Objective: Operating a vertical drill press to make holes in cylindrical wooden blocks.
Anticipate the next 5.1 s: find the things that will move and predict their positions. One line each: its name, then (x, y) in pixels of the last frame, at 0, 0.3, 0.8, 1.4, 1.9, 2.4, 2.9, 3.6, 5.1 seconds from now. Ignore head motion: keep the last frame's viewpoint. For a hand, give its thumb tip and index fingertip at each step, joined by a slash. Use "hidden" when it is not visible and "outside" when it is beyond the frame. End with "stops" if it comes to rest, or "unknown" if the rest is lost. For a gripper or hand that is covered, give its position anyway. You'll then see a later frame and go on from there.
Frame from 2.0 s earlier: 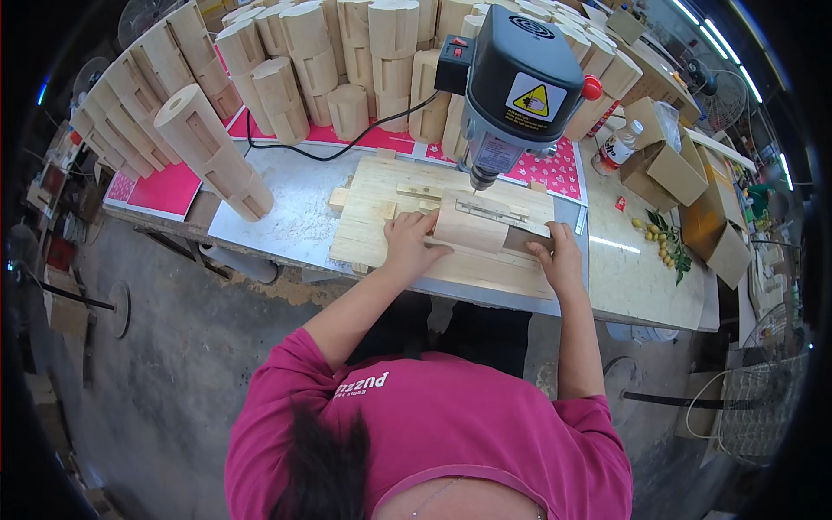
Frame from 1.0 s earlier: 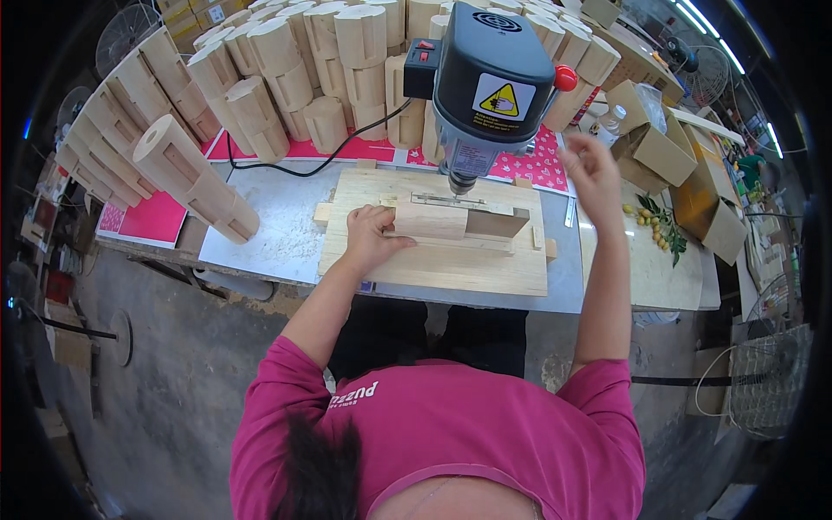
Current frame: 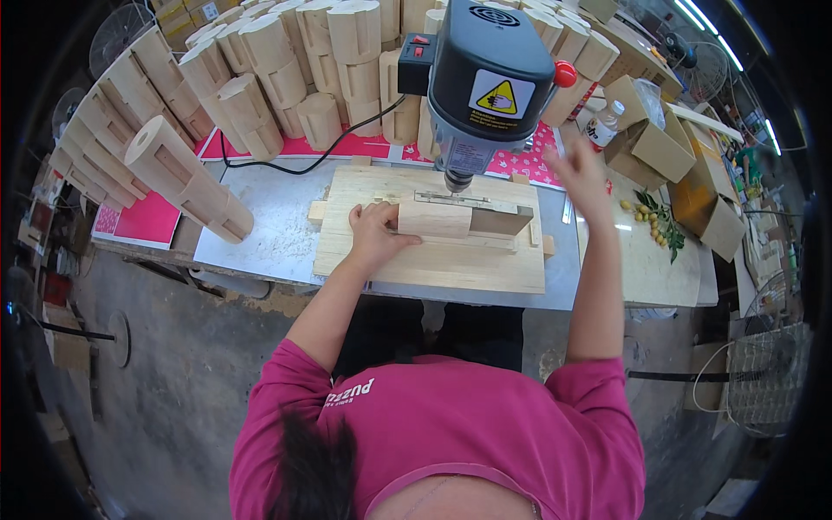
cylindrical wooden block: (435, 216) (433, 216) (430, 215) (428, 214) (428, 215) (428, 213) (427, 214) (427, 215) (455, 216)
wooden drilling jig with metal guide: (482, 222) (481, 222) (478, 221) (476, 221) (477, 221) (477, 220) (476, 220) (476, 221) (502, 224)
drill press lever with red knob: (563, 77) (563, 77) (563, 77) (563, 77) (563, 77) (563, 77) (563, 77) (556, 153) (537, 183)
left hand: (416, 243)/(404, 220) (408, 245)/(384, 197) (425, 246)/(389, 183) (423, 243)/(388, 195) (417, 243)/(390, 203) (400, 243)/(396, 206) (397, 244)/(398, 215) (399, 244)/(399, 213) (424, 246)/(420, 218)
right hand: (543, 151)/(556, 140) (513, 216)/(520, 222) (499, 228)/(515, 218) (497, 229)/(515, 218) (497, 228)/(516, 219) (495, 230)/(513, 222) (565, 172)/(574, 160) (561, 140)/(564, 156) (534, 197)/(533, 202)

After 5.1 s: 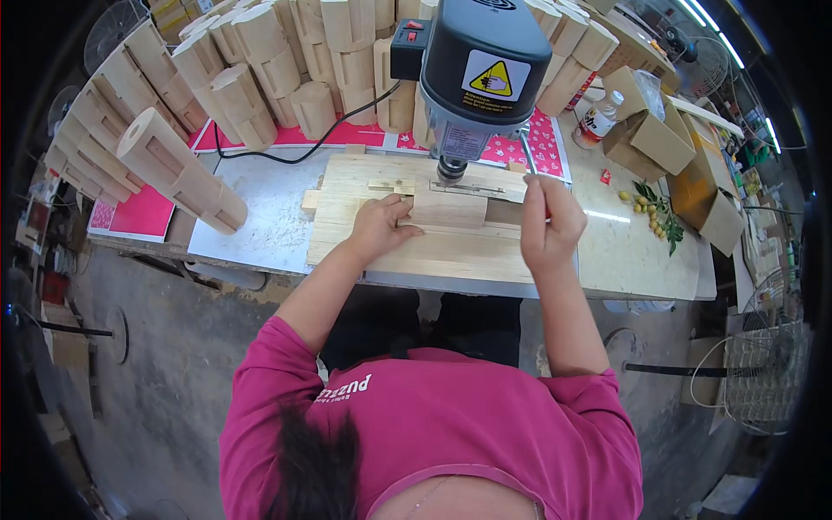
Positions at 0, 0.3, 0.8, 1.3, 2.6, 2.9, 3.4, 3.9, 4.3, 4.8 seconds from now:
cylindrical wooden block: (450, 204) (450, 201) (435, 204) (422, 228) (429, 248) (446, 226) (427, 202) stops
wooden drilling jig with metal guide: (498, 212) (489, 209) (486, 213) (481, 241) (480, 260) (494, 236) (474, 209) stops
drill press lever with red knob: (532, 169) (516, 174) (547, 60) (562, 62) (562, 62) (562, 62) (562, 62) (562, 62) (547, 135) (520, 175)
left hand: (418, 235)/(414, 207) (419, 232)/(414, 206) (412, 232)/(402, 220) (389, 250)/(382, 235) (405, 238)/(399, 239) (419, 261)/(409, 221) (401, 232)/(394, 193) stops
right hand: (529, 183)/(528, 188) (503, 198)/(505, 193) (531, 43)/(541, 57) (495, 239)/(501, 223) (496, 259)/(500, 242) (509, 238)/(517, 218) (485, 209)/(495, 187) (570, 71)/(578, 55) (555, 113)/(564, 135) (505, 198)/(504, 192)

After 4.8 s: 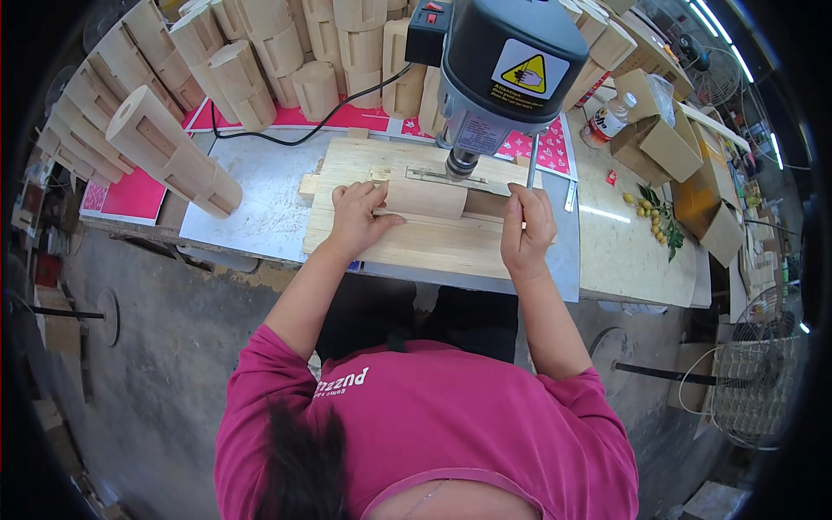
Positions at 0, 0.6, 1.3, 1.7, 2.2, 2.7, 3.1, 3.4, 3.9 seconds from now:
cylindrical wooden block: (426, 195) (452, 198) (456, 198) (451, 198) (451, 200) (252, 226) (122, 204) (81, 108) (116, 87)
wooden drilling jig with metal guide: (478, 204) (501, 209) (497, 208) (501, 208) (500, 217) (435, 281) (425, 276) stops
drill press lever with red knob: (532, 174) (587, 59) (532, 176) (593, 79) (591, 63) stops
left hand: (397, 223)/(393, 188) (422, 225)/(417, 189) (424, 225)/(420, 188) (421, 226)/(418, 191) (422, 225)/(416, 204) (211, 212)/(224, 207) (80, 209)/(93, 185) (81, 81)/(72, 85) (124, 57)/(110, 63)
right hand: (514, 197)/(513, 190) (576, 35)/(578, 53) (509, 197)/(510, 189) (579, 57)/(580, 68) (512, 218)/(516, 198) (461, 244)/(458, 244) (446, 246)/(446, 245) stops

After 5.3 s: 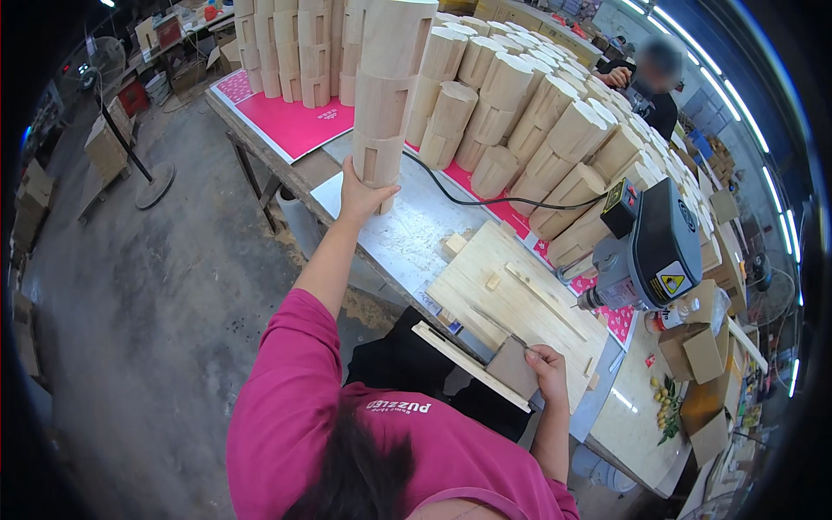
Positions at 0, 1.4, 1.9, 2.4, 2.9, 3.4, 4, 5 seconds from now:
cylindrical wooden block: (395, 35) (403, 41) (400, 38) (372, 12) outside outside outside outside
wooden drilling jig with metal guide: (495, 363) (494, 364) (487, 361) (482, 361) (482, 366) (483, 364) (478, 365) (532, 390)
stack of cylindrical wooden blocks: (377, 140) (383, 142) (387, 144) (361, 100) (341, 67) (339, 62) (343, 61) (411, 64)
left hand: (397, 189)/(356, 155) (400, 184)/(357, 148) (403, 183)/(363, 149) (377, 143)/(342, 114) (357, 102)/(325, 81) (354, 93)/(321, 76) (372, 91)/(332, 82) (493, 183)/(471, 149)
right hand: (526, 353)/(525, 354) (524, 356)/(525, 356) (514, 355)/(519, 355) (510, 355)/(514, 355) (510, 369)/(514, 365) (511, 369)/(513, 365) (506, 371)/(512, 365) (562, 401)/(565, 391)

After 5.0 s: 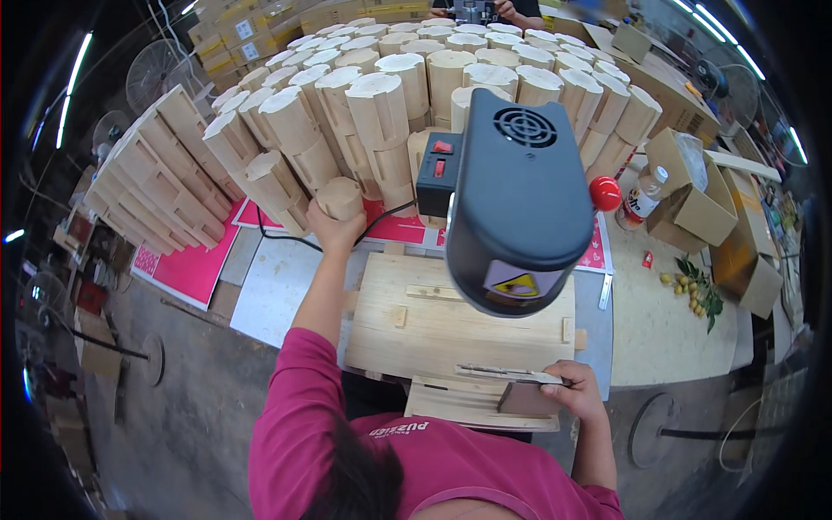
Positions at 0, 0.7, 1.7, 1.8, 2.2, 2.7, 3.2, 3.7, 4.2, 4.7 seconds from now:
wooden drilling jig with metal guide: (501, 396) (468, 357) (517, 356) (519, 354) (518, 323) (509, 316) stops
drill press lever with red knob: (603, 196) (603, 196) (603, 196) (603, 196) (603, 196) (603, 196) (603, 196) (607, 197) (561, 320) (567, 314)
cylindrical wooden block: (339, 208) (372, 385) (469, 353) (472, 348) (473, 310) (461, 307) (459, 310) stops
left hand: (359, 210)/(319, 195) (367, 411)/(371, 352) (437, 384)/(413, 339) (449, 387)/(430, 349) (450, 340)/(438, 306) (435, 336)/(432, 304) (434, 337)/(432, 311) stops
right hand: (540, 392)/(542, 377) (511, 351)/(508, 333) (534, 359)/(567, 332) (530, 359)/(561, 342) (530, 334)/(556, 326) (518, 338)/(543, 321) (546, 334)/(560, 311) (601, 166)/(598, 161) (561, 337)/(555, 329) (570, 313)/(570, 308)

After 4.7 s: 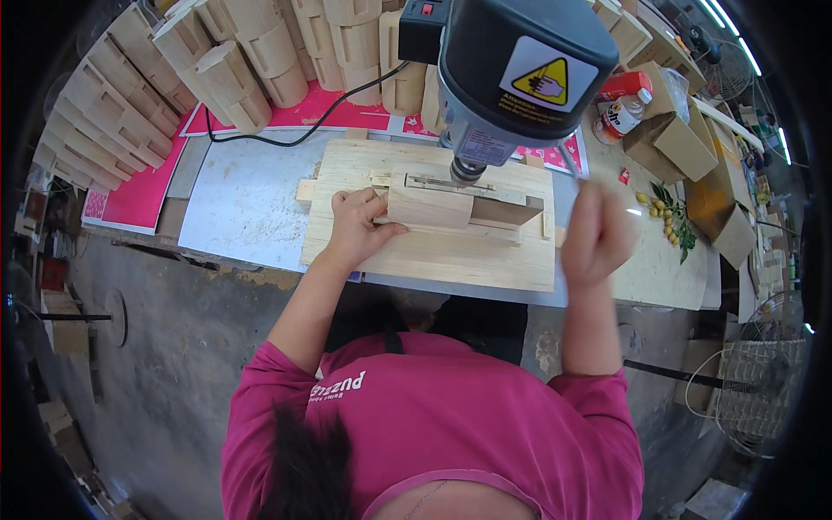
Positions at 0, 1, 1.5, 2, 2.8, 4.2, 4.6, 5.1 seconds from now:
wooden drilling jig with metal guide: (482, 212) (508, 214) (499, 214) (503, 222) (464, 296) (505, 218) (486, 211) (484, 211)
drill press lever with red knob: (575, 172) (548, 185) (623, 84) (621, 65) (621, 65) (621, 65) (621, 65) (614, 60)
cylindrical wooden block: (430, 203) (463, 205) (451, 205) (454, 212) (337, 269) (457, 202) (435, 199) (431, 200)
left hand: (401, 233)/(400, 202) (429, 234)/(427, 203) (423, 233)/(422, 207) (431, 234)/(426, 209) (308, 247)/(311, 261) (425, 238)/(414, 199) (402, 232)/(398, 193) (400, 232)/(398, 196)
right hand: (572, 180)/(572, 176) (527, 212)/(528, 205) (592, 55)/(593, 76) (519, 223)/(523, 200) (518, 306)/(525, 278) (517, 220)/(544, 202) (500, 213)/(524, 188) (609, 39)/(592, 31)

